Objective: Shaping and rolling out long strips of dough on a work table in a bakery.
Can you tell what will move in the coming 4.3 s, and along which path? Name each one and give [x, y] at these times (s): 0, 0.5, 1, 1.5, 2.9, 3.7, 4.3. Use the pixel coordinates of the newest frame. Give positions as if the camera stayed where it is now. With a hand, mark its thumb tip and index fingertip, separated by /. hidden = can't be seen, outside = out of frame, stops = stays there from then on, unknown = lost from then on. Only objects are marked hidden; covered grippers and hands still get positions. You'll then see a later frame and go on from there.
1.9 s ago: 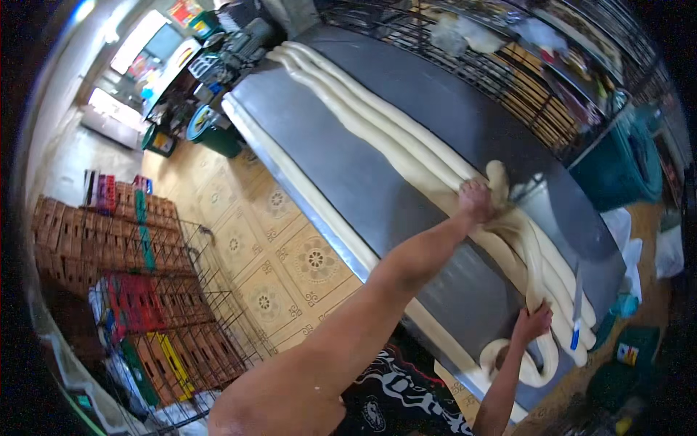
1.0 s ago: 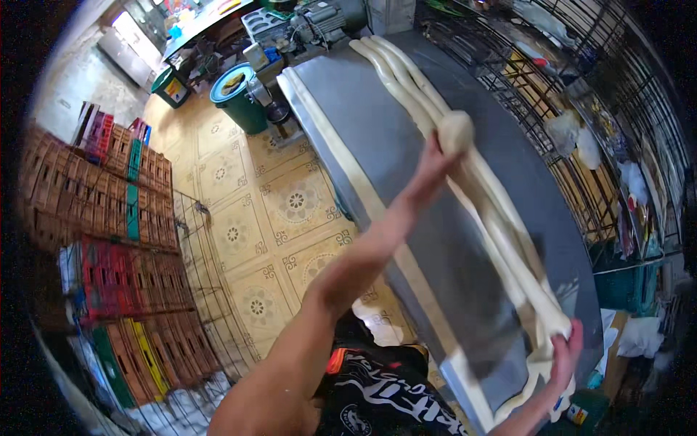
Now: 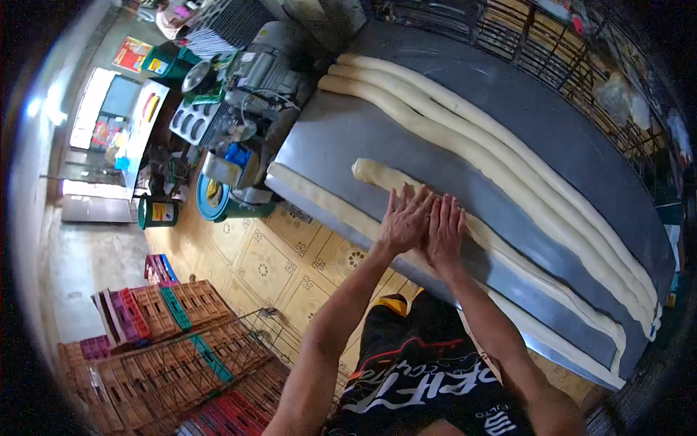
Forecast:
long dough rope: [501, 251] [482, 236] [475, 220] [466, 195] [341, 172] [316, 181] [415, 224]
left hand: [428, 214]/[430, 190] [386, 217]/[389, 188] [366, 197]/[377, 171] [370, 153]/[370, 125] [195, 69]/[198, 66] [150, 73]/[151, 79] [334, 148]/[336, 127]
right hand: [426, 220]/[435, 196] [404, 233]/[417, 205] [393, 207]/[410, 184] [381, 165]/[396, 141] [380, 214]/[394, 193] [445, 280]/[456, 267] [364, 190]/[380, 170]

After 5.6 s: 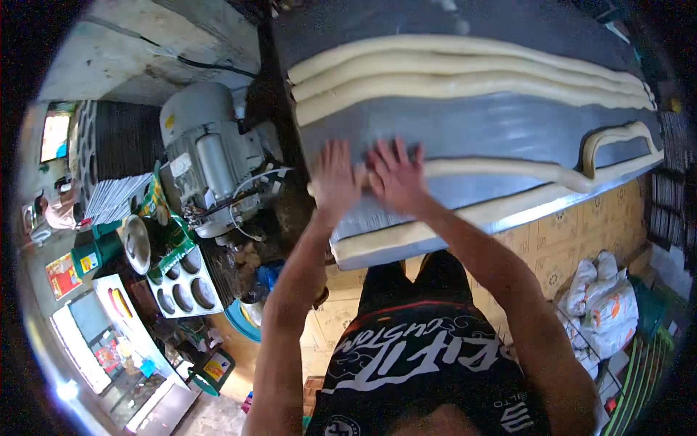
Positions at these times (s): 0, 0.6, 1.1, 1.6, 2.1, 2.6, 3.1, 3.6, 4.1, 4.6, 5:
long dough rope: [523, 169] [544, 181] [553, 194] [530, 182] [512, 172] [511, 175] [525, 178] [522, 180] [539, 180] [545, 173] [539, 172]
left hand: [357, 166]/[336, 142] [369, 204]/[357, 191] [176, 284]/[179, 274] [322, 235]/[297, 221] [359, 173]/[337, 151] [352, 174]/[330, 151] [344, 240]/[343, 218] [381, 227]/[371, 202] [359, 240]/[354, 216] [439, 215]/[438, 200] [453, 186]/[443, 161]
right hand: [377, 177]/[374, 149] [403, 231]/[398, 214] [479, 206]/[477, 185] [539, 186]/[538, 162] [432, 173]/[427, 148] [380, 183]/[378, 155] [418, 226]/[407, 203] [405, 219]/[400, 196] [380, 236]/[373, 217] [490, 194]/[485, 173] [470, 182]/[469, 154]

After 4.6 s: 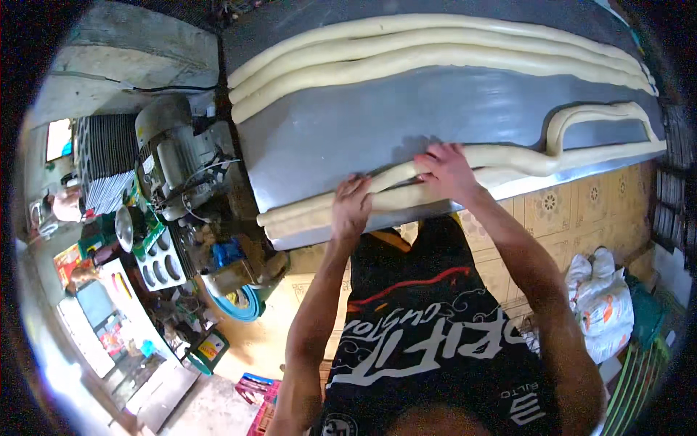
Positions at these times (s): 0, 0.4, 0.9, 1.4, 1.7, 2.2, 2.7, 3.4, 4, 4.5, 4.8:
long dough rope: [490, 155] [482, 154] [469, 155] [471, 159] [485, 155] [464, 139] [464, 145] [506, 150] [500, 128] [519, 145] [502, 142]
left hand: [365, 202]/[365, 186] [381, 172]/[367, 147] [327, 186]/[313, 162] [307, 211]/[297, 188] [299, 224]/[291, 206] [431, 148]/[410, 127] [437, 174]/[419, 145] [360, 208]/[350, 188] [460, 175]/[456, 157] [454, 188]/[448, 165] [453, 154]/[440, 128]
right hand: [423, 179]/[415, 157] [397, 167]/[393, 139] [357, 178]/[351, 149] [347, 204]/[338, 180] [336, 218]/[328, 204] [450, 141]/[442, 115] [473, 148]/[463, 125] [510, 163]/[506, 137] [522, 128]/[511, 104] [556, 155]/[546, 134] [474, 156]/[469, 128]

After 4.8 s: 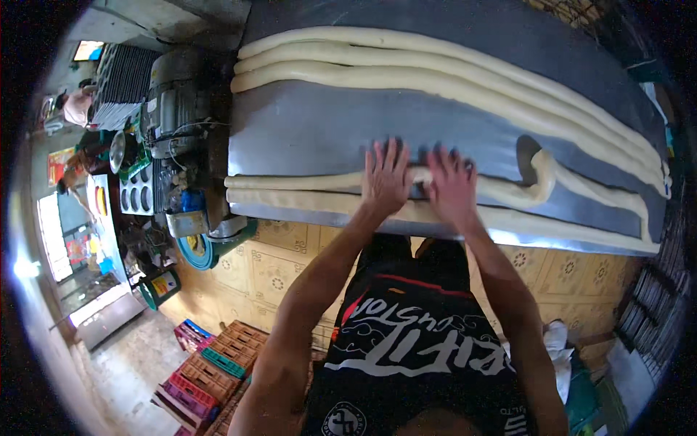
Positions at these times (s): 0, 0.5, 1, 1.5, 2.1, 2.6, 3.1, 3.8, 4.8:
long dough rope: [463, 182] [465, 177] [477, 193] [492, 206] [489, 198] [496, 205] [495, 200] [556, 210] [531, 194]
left hand: [409, 178]/[405, 150] [383, 170]/[376, 143] [365, 210]/[368, 182] [420, 208]/[422, 188] [428, 205]/[424, 176] [405, 209]/[407, 181] [380, 208]/[377, 184] [565, 210]/[577, 191] [488, 199]/[485, 172]
right hand: [428, 187]/[433, 158] [400, 168]/[408, 140] [412, 211]/[416, 184] [516, 228]/[516, 210] [469, 202]/[473, 176] [428, 213]/[435, 183] [514, 206]/[520, 182] [612, 147]/[614, 128] [512, 198]/[516, 172]

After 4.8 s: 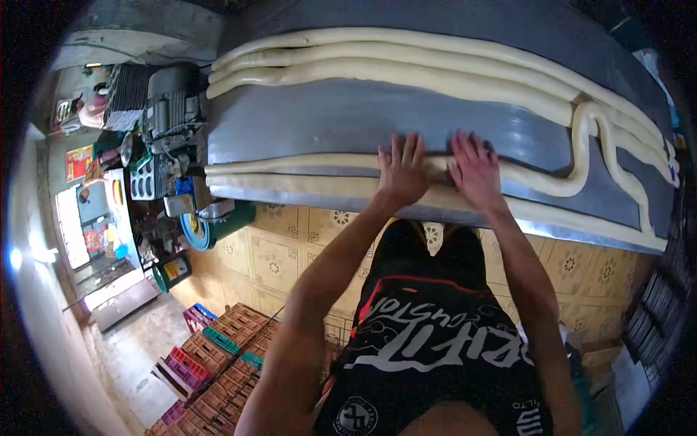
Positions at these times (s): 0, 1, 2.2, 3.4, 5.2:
long dough rope: [479, 170] [486, 186] [508, 188] [526, 192] [544, 197]
left hand: [429, 176]/[425, 147] [328, 181]/[327, 159] [449, 191]/[451, 161] [493, 196]/[487, 175] [492, 198]/[493, 173]
right hand: [455, 174]/[456, 145] [436, 196]/[439, 171] [473, 201]/[480, 170] [567, 207]/[562, 185] [602, 189]/[617, 169]

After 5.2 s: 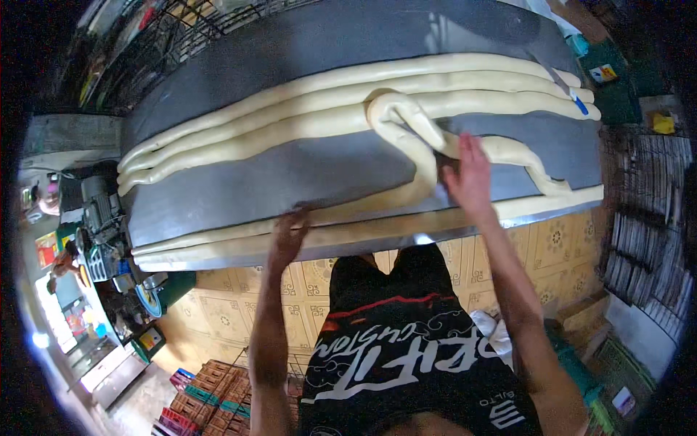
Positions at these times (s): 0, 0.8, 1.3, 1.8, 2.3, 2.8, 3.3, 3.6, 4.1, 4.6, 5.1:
long dough rope: [354, 209] [436, 201] [417, 201] [400, 183] [397, 195] [396, 205] [407, 202] [409, 204] [408, 203] [392, 194] [402, 202]
left hand: [306, 227]/[300, 205] [414, 213]/[410, 183] [335, 223]/[334, 208] [360, 184]/[341, 159] [345, 225]/[338, 194] [320, 241]/[316, 212] [275, 239]/[268, 220] [397, 229]/[392, 202] [386, 228]/[374, 199] [377, 206]/[362, 177] [359, 224]/[354, 205]
right hand: [445, 168]/[455, 136] [450, 173]/[444, 142] [479, 204]/[483, 191] [395, 175]/[399, 146] [368, 205]/[367, 176] [353, 231]/[342, 203] [375, 231]/[367, 209] [412, 226]/[405, 203] [428, 212]/[421, 188] [400, 206]/[396, 176] [468, 200]/[466, 180]

